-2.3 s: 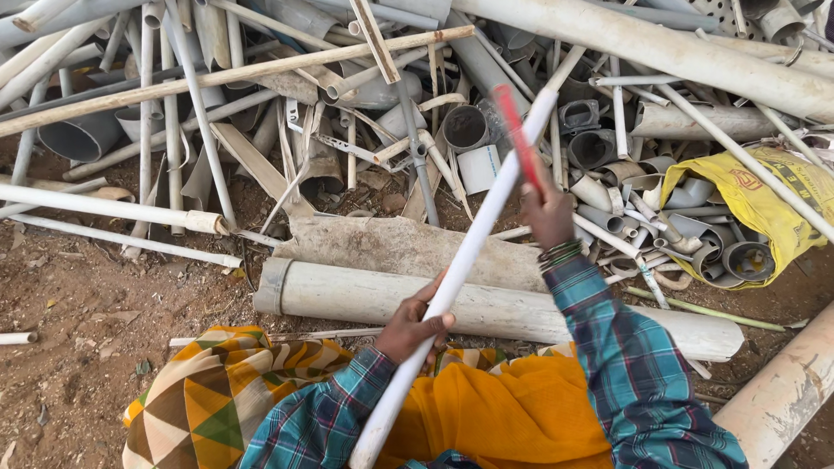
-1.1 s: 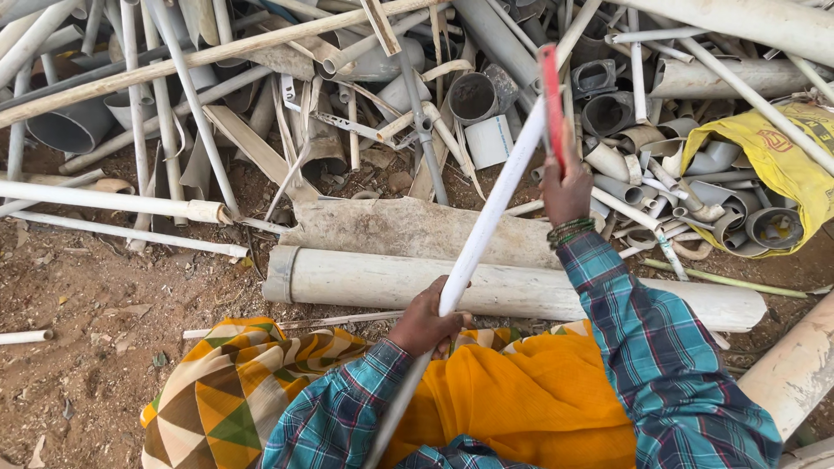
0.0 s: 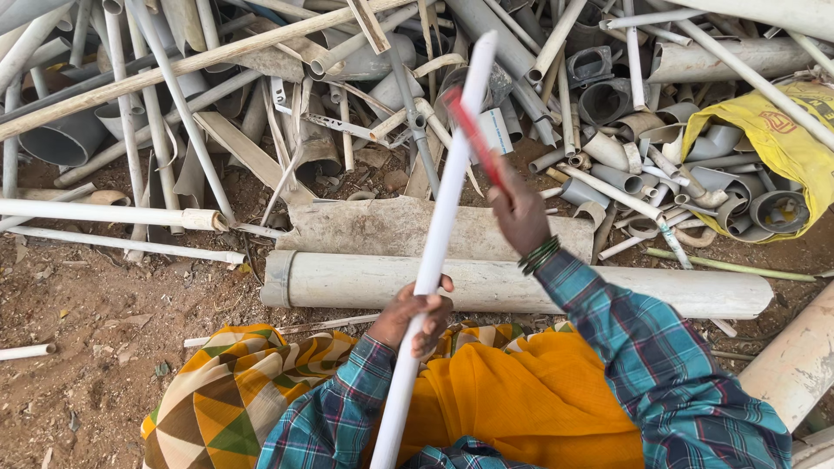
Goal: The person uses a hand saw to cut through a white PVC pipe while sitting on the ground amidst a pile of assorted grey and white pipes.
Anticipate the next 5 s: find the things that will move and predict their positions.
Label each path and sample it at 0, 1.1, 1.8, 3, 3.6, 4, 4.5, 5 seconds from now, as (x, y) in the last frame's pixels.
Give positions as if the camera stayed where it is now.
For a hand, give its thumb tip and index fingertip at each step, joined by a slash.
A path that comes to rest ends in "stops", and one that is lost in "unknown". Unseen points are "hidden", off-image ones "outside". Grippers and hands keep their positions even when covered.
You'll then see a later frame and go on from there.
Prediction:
white PVC pipe: (434, 254) (431, 269) (431, 265) (436, 268) (443, 269) (413, 258) (375, 245) (380, 248)
red saw blade tool: (478, 146) (446, 185) (415, 259) (455, 149) (501, 110) (414, 212) (363, 316) (370, 299)
left hand: (436, 290)/(448, 282) (441, 297)/(432, 281) (445, 296)/(438, 280) (448, 305)/(436, 257) (449, 309)/(439, 257) (422, 268)/(417, 237) (361, 211)/(383, 217) (366, 223)/(386, 209)
right hand: (496, 187)/(500, 150) (480, 216)/(470, 185) (449, 253)/(443, 236) (487, 191)/(481, 159) (516, 160)/(523, 122) (450, 235)/(438, 205) (414, 330)/(418, 329) (415, 302)/(396, 267)

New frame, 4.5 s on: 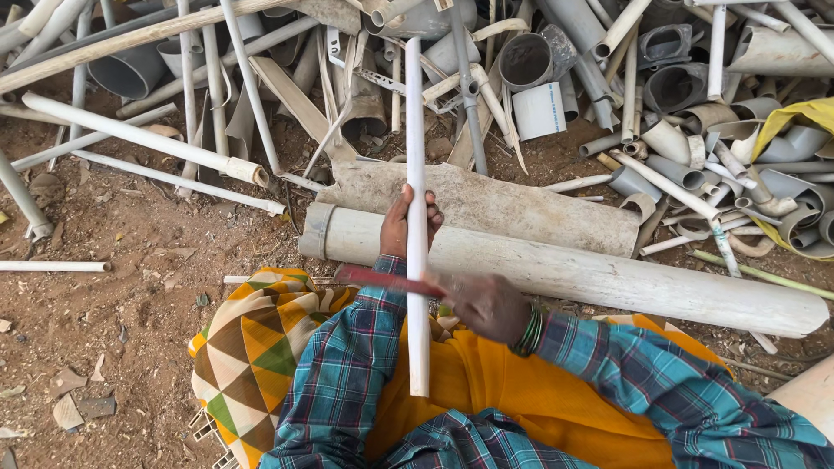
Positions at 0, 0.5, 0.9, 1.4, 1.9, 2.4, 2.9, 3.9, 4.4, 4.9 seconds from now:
white PVC pipe: (416, 215) (421, 218) (431, 208) (458, 197) (429, 202) (449, 151) (496, 161) (529, 142) (564, 132) (548, 132)
red saw blade tool: (397, 283) (407, 266) (407, 262) (427, 208) (421, 235) (438, 239) (498, 152) (478, 226) (514, 169) (520, 166)
left hand: (406, 180)/(427, 187) (409, 192)/(431, 180) (420, 197)/(440, 196) (436, 200)/(455, 206) (421, 168)/(438, 164) (440, 133)/(462, 129) (473, 135)/(496, 130) (519, 134)/(539, 142) (546, 162)/(565, 177) (533, 145)/(557, 152)
right hand: (446, 303)/(450, 303) (452, 275)/(436, 238) (454, 276)/(440, 240) (458, 255)/(448, 220) (461, 265)/(451, 225) (478, 268)/(463, 230) (519, 202)/(520, 159) (518, 272)/(505, 223) (547, 222)/(551, 178) (551, 217)/(556, 173)

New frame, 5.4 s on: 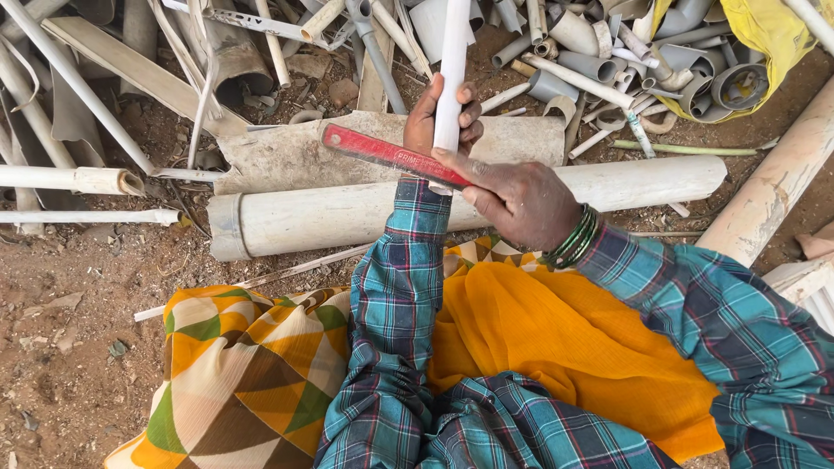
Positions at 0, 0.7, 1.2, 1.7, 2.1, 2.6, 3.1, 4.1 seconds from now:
white PVC pipe: (453, 55) (448, 55) (437, 57) (448, 56) (441, 47) (444, 49) (450, 48) (420, 33)
red saw blade tool: (401, 159) (411, 145) (398, 212) (416, 115) (393, 173) (416, 98) (413, 128) (409, 135)
left hand: (432, 71)/(459, 67) (434, 74)/(457, 82) (417, 66)/(457, 40) (424, 70)/(461, 43) (423, 70)/(458, 44) (429, 81)/(457, 61) (418, 73)/(453, 49) (398, 75)/(439, 50)
right hand: (471, 194)/(448, 151) (471, 180)/(448, 142) (463, 232)/(441, 193) (473, 161)/(456, 118) (461, 206)/(436, 167) (472, 149)/(456, 103) (464, 167)/(446, 127) (462, 184)/(447, 131)

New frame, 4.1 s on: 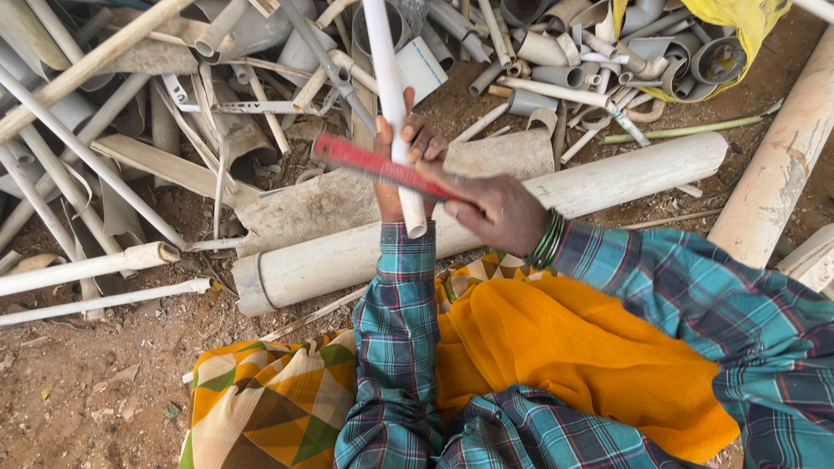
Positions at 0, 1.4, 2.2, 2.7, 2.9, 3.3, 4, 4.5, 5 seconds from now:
white PVC pipe: (388, 81) (390, 78) (397, 78) (395, 81) (424, 83) (406, 85) (413, 83) (396, 77) (375, 76)
red saw blade tool: (391, 172) (387, 169) (394, 170) (397, 176) (411, 143) (406, 185) (395, 206) (388, 255) (394, 181)
left hand: (376, 121)/(409, 92) (386, 133)/(390, 107) (396, 134)/(400, 109) (382, 134)/(408, 136) (407, 135)/(423, 114) (400, 138)/(412, 114) (397, 134)/(423, 125) (390, 136)/(416, 127) (373, 134)/(408, 112)
right hand: (448, 205)/(424, 161) (442, 195)/(420, 170) (448, 195)/(423, 161) (452, 201)/(429, 164) (457, 184)/(443, 160) (459, 209)/(436, 178) (454, 228)/(429, 197) (447, 252)/(415, 225) (453, 209)/(433, 168)

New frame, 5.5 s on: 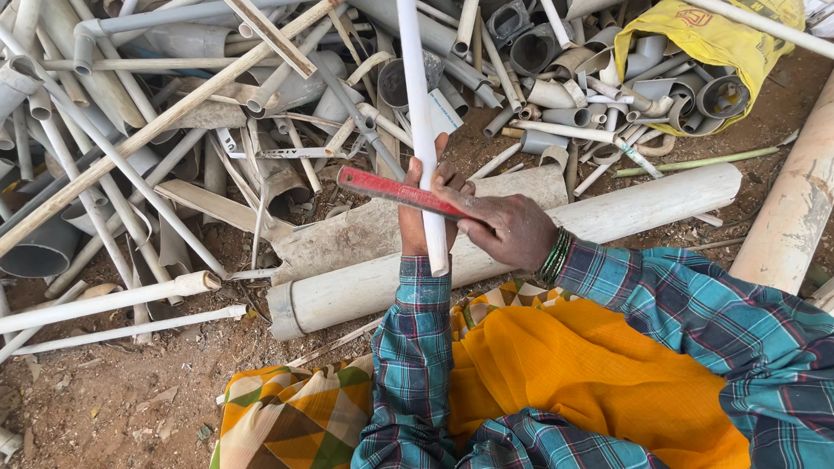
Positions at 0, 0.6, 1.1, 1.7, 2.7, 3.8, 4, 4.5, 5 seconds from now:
white PVC pipe: (421, 124) (423, 126) hidden hidden hidden (10, 277) stops
red saw blade tool: (407, 195) (406, 236) (460, 189) (460, 86) (503, 221) (467, 156) (457, 149) (387, 231) (348, 229)
long beige PVC pipe: (498, 59) (498, 59) (498, 59) (457, 37) (425, 143) (432, 115) (369, 129) (246, 171) (252, 211)
left hand: (413, 165)/(446, 143) (417, 163)/(440, 147) (64, 117)/(61, 110) (484, 225)/(485, 209) (424, 274)/(419, 261) (415, 157)/(404, 129) (382, 157)/(376, 146) (281, 153)/(271, 153) (280, 193)/(274, 188)
right hand: (457, 231)/(435, 195) (464, 263)/(435, 221) (481, 221)/(476, 180) (455, 119)/(482, 79) (521, 260)/(507, 256) (457, 209)/(461, 190) (436, 206)/(444, 188) (396, 277)/(400, 238) (375, 280)/(376, 240)

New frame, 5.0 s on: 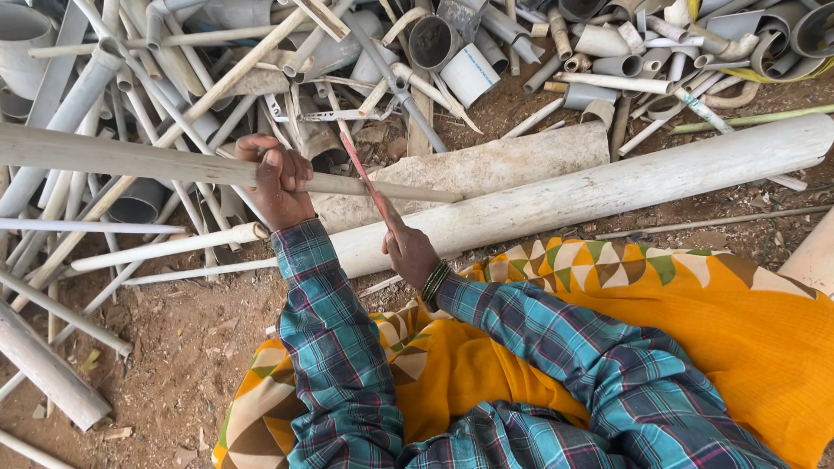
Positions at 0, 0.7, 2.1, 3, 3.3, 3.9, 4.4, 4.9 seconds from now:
red saw blade tool: (367, 182) (441, 214) (425, 193) (403, 201) (408, 196) (468, 228) (462, 226) (427, 191)
long beige PVC pipe: (195, 167) (181, 193) (162, 153) (188, 140) (207, 137) (212, 129) (256, 121) (240, 125)
left hand: (272, 149)/(269, 144) (235, 174)/(236, 167) (300, 157)/(283, 148) (252, 133)/(267, 142) (274, 124)/(295, 144) (303, 128)/(309, 143) (367, 142)/(362, 155) (362, 148)/(355, 165)
right hand: (395, 233)/(394, 193) (431, 243)/(443, 208) (413, 214)/(413, 215) (405, 235)/(404, 224) (417, 235)/(416, 200) (458, 246)/(461, 236) (454, 245)/(445, 253) (436, 236)/(426, 247)

